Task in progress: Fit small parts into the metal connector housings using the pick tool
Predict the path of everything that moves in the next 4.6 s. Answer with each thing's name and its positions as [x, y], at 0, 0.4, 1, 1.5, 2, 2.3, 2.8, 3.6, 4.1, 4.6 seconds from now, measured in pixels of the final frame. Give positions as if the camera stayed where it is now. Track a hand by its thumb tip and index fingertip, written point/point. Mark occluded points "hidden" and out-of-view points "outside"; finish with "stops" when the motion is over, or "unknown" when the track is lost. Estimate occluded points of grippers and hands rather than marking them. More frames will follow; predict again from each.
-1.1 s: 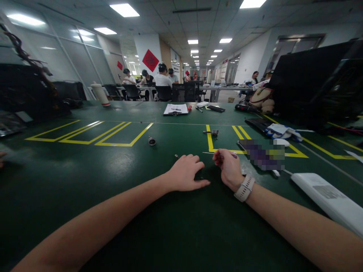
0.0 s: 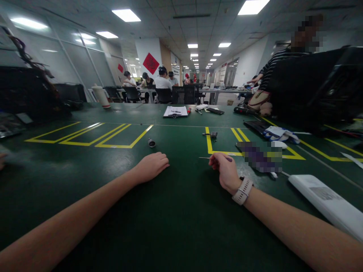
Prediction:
purple-handled pick tool: [216, 159] [216, 158] [216, 158] [216, 158] [216, 158] [216, 159] [218, 158] [213, 169] stops
round metal connector housing: [151, 144] [151, 144] [152, 142] [172, 146] [202, 192] [199, 189] [187, 174] [192, 165] stops
left hand: [169, 165]/[165, 167] [148, 150]/[144, 151] [156, 144]/[153, 141] [175, 152]/[172, 145] [207, 205]/[201, 190] [198, 198]/[198, 188] [193, 179]/[192, 171] [196, 166]/[193, 168] stops
right hand: [212, 155]/[211, 159] [212, 155]/[210, 159] [212, 155]/[210, 160] [212, 155]/[210, 159] [213, 154]/[211, 159] [212, 155]/[210, 159] [215, 153]/[212, 158] [208, 161]/[205, 170] stops

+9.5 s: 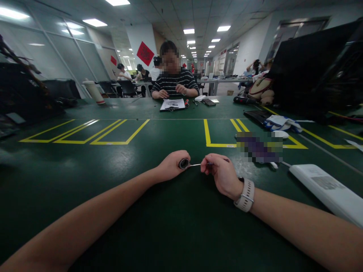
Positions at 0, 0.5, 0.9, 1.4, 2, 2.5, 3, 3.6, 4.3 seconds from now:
purple-handled pick tool: [208, 163] [207, 165] [206, 164] [205, 166] [204, 164] [207, 171] [204, 164] stops
right hand: [206, 157]/[204, 166] [206, 158]/[203, 168] [203, 158]/[201, 166] [199, 162]/[193, 170] [202, 159]/[198, 167] [197, 166]/[194, 175] [202, 159]/[198, 166] [202, 159]/[199, 168] [200, 161]/[197, 171]

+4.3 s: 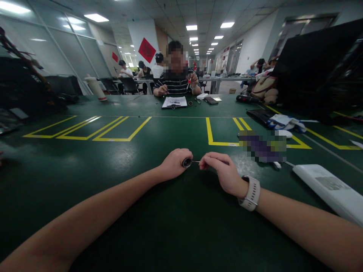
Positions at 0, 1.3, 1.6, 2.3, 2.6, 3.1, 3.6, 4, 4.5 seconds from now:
round metal connector housing: [187, 162] [186, 160] [184, 155] [177, 148] [182, 153] [185, 157] [187, 162] stops
left hand: [188, 163]/[189, 165] [188, 162]/[188, 163] [186, 157]/[186, 158] [184, 150]/[180, 150] [188, 156]/[185, 156] [190, 159]/[187, 160] [187, 162]/[188, 164] stops
right hand: [204, 158]/[200, 168] [208, 153]/[206, 162] [208, 152]/[205, 157] [200, 164]/[195, 166] [199, 161]/[193, 163] [200, 163]/[193, 167] [203, 160]/[198, 169] [206, 156]/[200, 163] [207, 156]/[202, 163]

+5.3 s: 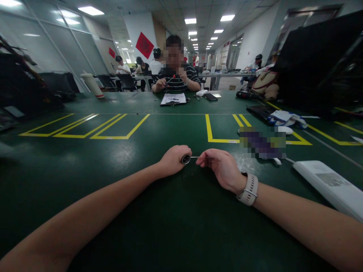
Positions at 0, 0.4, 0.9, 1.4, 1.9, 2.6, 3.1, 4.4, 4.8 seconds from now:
purple-handled pick tool: [206, 159] [207, 159] [207, 157] [208, 160] [210, 161] [213, 160] [191, 172] [215, 160] [215, 162]
round metal connector housing: [185, 159] [187, 160] [187, 160] [186, 160] [186, 158] [187, 160] [172, 138] [172, 155] [177, 160]
left hand: [187, 159]/[188, 162] [185, 159]/[188, 162] [185, 159]/[187, 162] [185, 159]/[188, 161] [188, 159]/[188, 159] [192, 163]/[189, 162] [185, 140]/[174, 141] [173, 160]/[177, 147] [179, 165]/[181, 152]
right hand: [206, 153]/[201, 159] [205, 154]/[200, 161] [207, 154]/[204, 159] [208, 154]/[206, 162] [204, 155]/[204, 166] [208, 152]/[209, 163] [187, 176]/[182, 175] [208, 155]/[208, 164] [207, 158]/[206, 166]

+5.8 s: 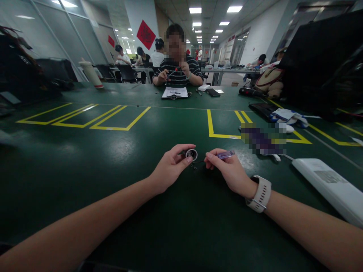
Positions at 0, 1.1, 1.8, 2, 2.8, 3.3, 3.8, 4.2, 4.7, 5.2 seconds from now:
purple-handled pick tool: [217, 157] [216, 167] [208, 186] [207, 187] [208, 186] [216, 157] [214, 167] [216, 185] [211, 184] [209, 187]
round metal connector housing: [191, 156] [183, 152] [184, 159] [183, 160] [182, 160] [183, 149] [183, 151] [183, 156] [185, 160] [183, 161]
left hand: [194, 160]/[196, 148] [186, 156]/[187, 144] [188, 161]/[189, 152] [188, 161]/[189, 153] [187, 159]/[187, 151] [185, 153]/[181, 142] [185, 156]/[183, 144] [187, 157]/[185, 149] [189, 160]/[189, 152] [188, 159]/[188, 152]
right hand: [206, 154]/[206, 162] [205, 164]/[206, 174] [196, 185]/[193, 183] [196, 186]/[192, 183] [198, 183]/[193, 182] [207, 152]/[203, 159] [204, 163]/[205, 173] [204, 181]/[197, 178] [198, 182]/[191, 176] [198, 182]/[192, 179]

